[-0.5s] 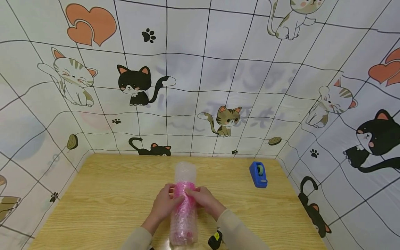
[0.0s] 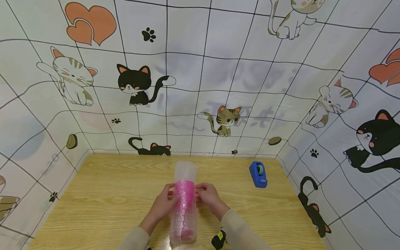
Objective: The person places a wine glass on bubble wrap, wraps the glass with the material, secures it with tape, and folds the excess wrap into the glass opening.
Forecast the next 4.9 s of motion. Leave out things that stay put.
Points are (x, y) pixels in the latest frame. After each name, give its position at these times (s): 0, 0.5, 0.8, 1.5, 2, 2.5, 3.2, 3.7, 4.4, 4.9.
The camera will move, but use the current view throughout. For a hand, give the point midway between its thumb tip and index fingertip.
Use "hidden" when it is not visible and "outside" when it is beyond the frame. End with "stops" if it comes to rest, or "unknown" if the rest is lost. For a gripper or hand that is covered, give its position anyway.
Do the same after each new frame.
left hand: (180, 191) (180, 192) (178, 192) (179, 195) (180, 195) (183, 194) (187, 198) stops

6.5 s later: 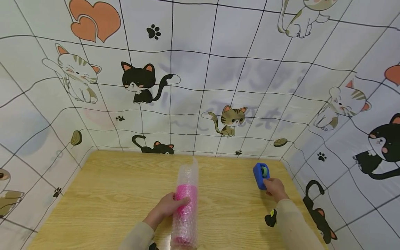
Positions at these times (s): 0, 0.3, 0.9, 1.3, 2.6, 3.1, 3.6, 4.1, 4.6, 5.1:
right hand: (269, 180) (270, 181) (271, 181) (271, 181) (265, 183) (265, 184) (265, 185) (263, 186) stops

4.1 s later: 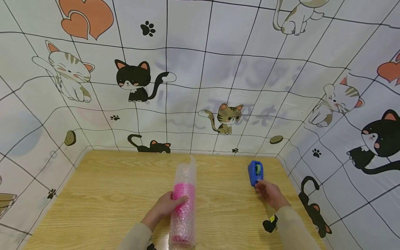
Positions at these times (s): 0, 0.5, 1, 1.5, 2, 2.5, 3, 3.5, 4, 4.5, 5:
piece of clear tape: hidden hidden hidden hidden hidden (259, 185) (248, 186) (237, 186) (222, 186) (207, 186) (193, 187)
right hand: (260, 183) (261, 186) (260, 186) (262, 186) (260, 187) (259, 190) (249, 189) (240, 187) (224, 186) (209, 187) (196, 189)

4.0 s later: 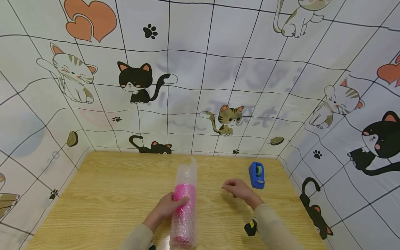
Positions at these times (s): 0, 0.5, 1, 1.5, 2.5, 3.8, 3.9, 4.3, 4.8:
piece of clear tape: (223, 187) (208, 187) (194, 188) (187, 189) (183, 189) hidden hidden hidden hidden
right hand: (225, 187) (210, 187) (197, 189) (190, 189) (185, 191) (189, 188) (189, 190) stops

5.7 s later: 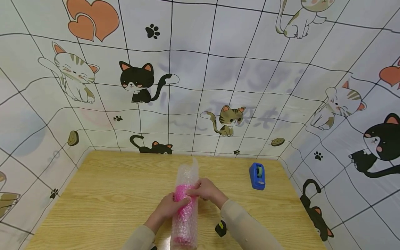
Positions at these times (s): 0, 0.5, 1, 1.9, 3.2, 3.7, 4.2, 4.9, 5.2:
pink glass in bubble wrap: (186, 207) (186, 207) (186, 207) (186, 207) (185, 207) (185, 206) (188, 198) (191, 182) (192, 179)
left hand: (186, 198) (187, 198) (186, 198) (186, 194) (184, 194) (183, 193) (187, 185) (190, 173) (190, 172)
right hand: (194, 193) (197, 195) (197, 194) (197, 195) (195, 199) (195, 197) (197, 186) (200, 173) (201, 174)

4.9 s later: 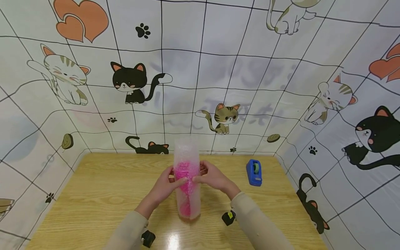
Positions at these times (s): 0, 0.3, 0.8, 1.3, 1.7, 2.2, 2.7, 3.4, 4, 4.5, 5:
left hand: (186, 172) (186, 171) (188, 177) (189, 181) (187, 181) (188, 181) (188, 178) (188, 173) (187, 175) (187, 174) (189, 169)

